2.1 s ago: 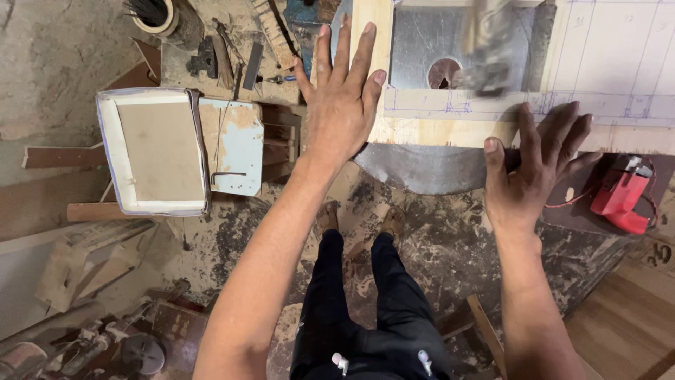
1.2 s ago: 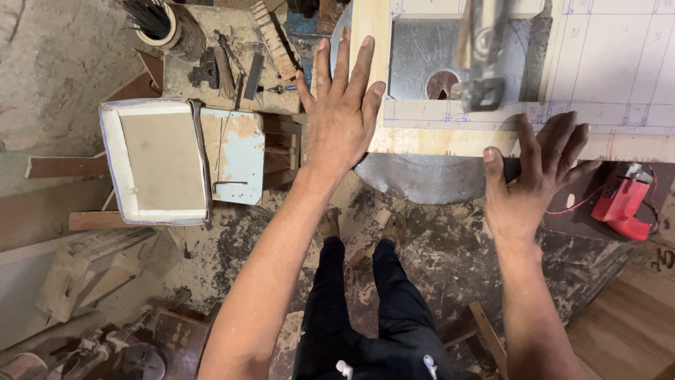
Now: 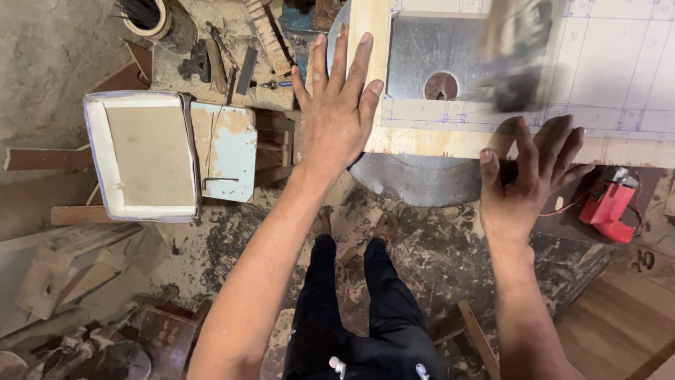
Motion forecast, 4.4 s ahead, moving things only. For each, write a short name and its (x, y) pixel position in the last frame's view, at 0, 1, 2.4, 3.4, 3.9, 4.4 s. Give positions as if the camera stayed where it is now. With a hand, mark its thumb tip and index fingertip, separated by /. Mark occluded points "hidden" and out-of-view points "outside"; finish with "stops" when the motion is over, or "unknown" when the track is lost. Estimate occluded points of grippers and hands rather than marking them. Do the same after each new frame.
plywood board with paper template: (596, 74) (590, 67) (598, 72) (581, 57) (574, 21) (546, 26)
left hand: (378, 84)/(369, 37) (376, 87)/(367, 40) (378, 83)/(370, 36) (378, 90)/(372, 47) (415, 167)/(400, 90) (421, 161)/(400, 86)
right hand: (486, 151)/(519, 120) (484, 150)/(516, 119) (480, 155)/(515, 128) (491, 143)/(520, 111) (507, 116)/(518, 97) (446, 137)/(515, 107)

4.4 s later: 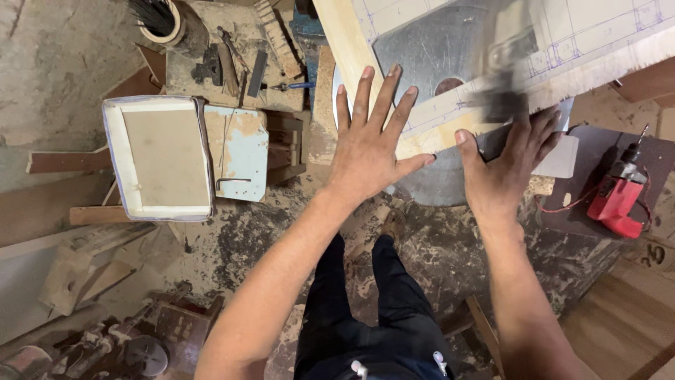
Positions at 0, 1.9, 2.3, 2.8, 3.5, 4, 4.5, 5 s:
plywood board with paper template: (559, 26) (333, 55) (327, 76) (328, 84) (327, 79) (325, 76) (330, 75) (333, 74)
right hand: (459, 136)/(527, 106) (457, 141)/(494, 106) (476, 128)/(491, 105) (479, 132)/(492, 103) (480, 135)/(494, 103) (477, 132)/(489, 106) (480, 131)/(490, 105) (483, 128)/(483, 120)

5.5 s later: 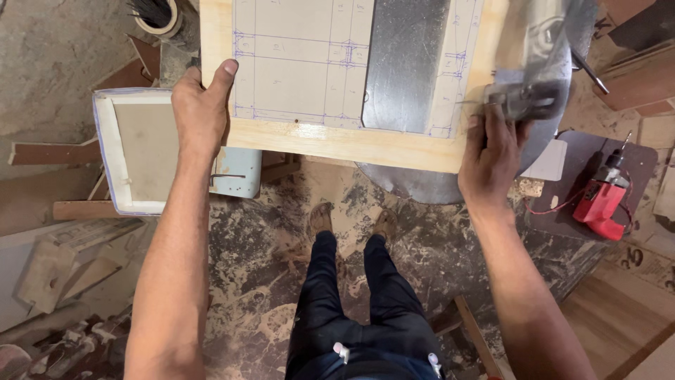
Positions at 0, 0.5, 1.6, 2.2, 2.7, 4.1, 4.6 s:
plywood board with paper template: (329, 61) (327, 52) (324, 39) (314, 41) (278, 56) (234, 96) (236, 100)
left hand: (230, 63)/(228, 74) (226, 59)/(224, 70) (227, 58)/(226, 74) (219, 85)/(222, 97) (241, 183)/(245, 183) (83, 133)/(110, 125) (83, 131)/(112, 122)
right hand: (478, 119)/(477, 103) (475, 116)/(485, 90) (473, 118)/(493, 83) (477, 103)/(502, 74) (485, 94)/(499, 68) (473, 136)/(494, 115) (479, 135)/(494, 114)

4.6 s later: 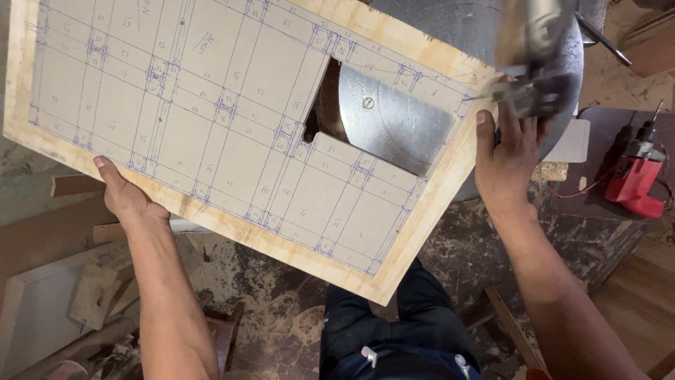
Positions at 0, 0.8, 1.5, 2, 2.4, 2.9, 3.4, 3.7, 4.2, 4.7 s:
plywood board with paper template: (230, 111) (263, 170) (269, 172) (278, 179) (277, 173) (272, 172) (278, 181) (283, 182) (288, 181) (300, 178)
left hand: (94, 160)/(120, 146) (173, 271)/(182, 250) (183, 278)/(190, 256) (195, 288)/(203, 261) (197, 279)/(203, 258) (327, 196)/(272, 186) (466, 125)/(449, 65) (454, 124)/(447, 75) (320, 301)/(309, 294) (211, 296)/(226, 275)
right hand: (486, 114)/(501, 88) (501, 88)/(502, 62) (502, 73)/(501, 65) (509, 69)/(516, 55) (504, 65)/(510, 43) (502, 72)/(519, 38) (504, 62)/(505, 45) (503, 60)/(508, 34) (517, 65)/(514, 38) (530, 60)/(531, 36)

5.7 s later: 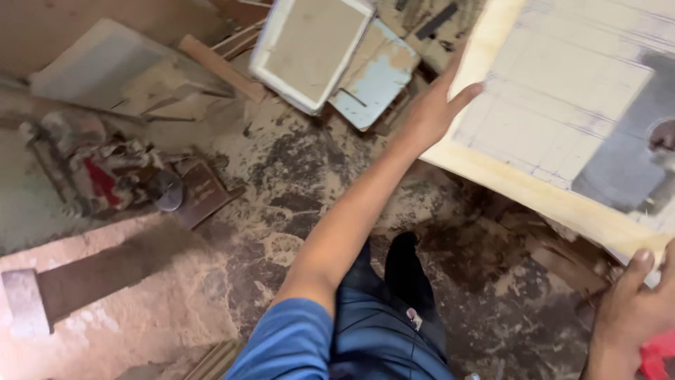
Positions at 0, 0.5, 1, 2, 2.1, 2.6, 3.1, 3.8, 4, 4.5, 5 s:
plywood board with paper template: (585, 74) (597, 91) outside outside outside outside outside outside outside outside outside
left hand: (475, 93)/(455, 49) (506, 210)/(465, 177) (536, 103)/(503, 60) (535, 93)/(504, 52) (536, 93)/(504, 51) (536, 93)/(505, 51) (537, 90)/(505, 49) (539, 90)/(503, 50) (542, 90)/(501, 50) (549, 87)/(510, 42) (556, 75)/(523, 28)
right hand: (643, 257)/(663, 247) (531, 271)/(550, 259) (621, 210)/outside (644, 173)/outside (643, 174)/outside (644, 171)/outside (647, 170)/outside (647, 167)/outside (644, 171)/outside outside outside

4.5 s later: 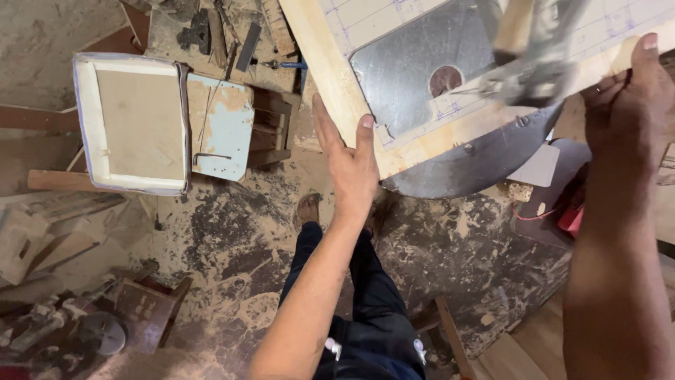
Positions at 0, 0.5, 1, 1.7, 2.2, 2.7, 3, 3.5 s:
plywood board with paper template: (585, 32) (566, 41) (571, 59) (584, 83) (586, 82) (581, 81) (577, 80) (590, 78)
left hand: (369, 116)/(319, 94) (368, 105)/(321, 79) (371, 83)/(328, 50) (383, 60)/(350, 15) (382, 55)/(351, 11) (381, 54)/(350, 11) (382, 55)/(348, 10) (378, 61)/(344, 21)
right hand: (653, 56)/(623, 59) (656, 71)/(629, 62) (646, 112)/(627, 114) (613, 163)/(593, 178) (604, 161)/(587, 180) (605, 163)/(586, 179) (604, 163)/(585, 176) (619, 150)/(598, 161)

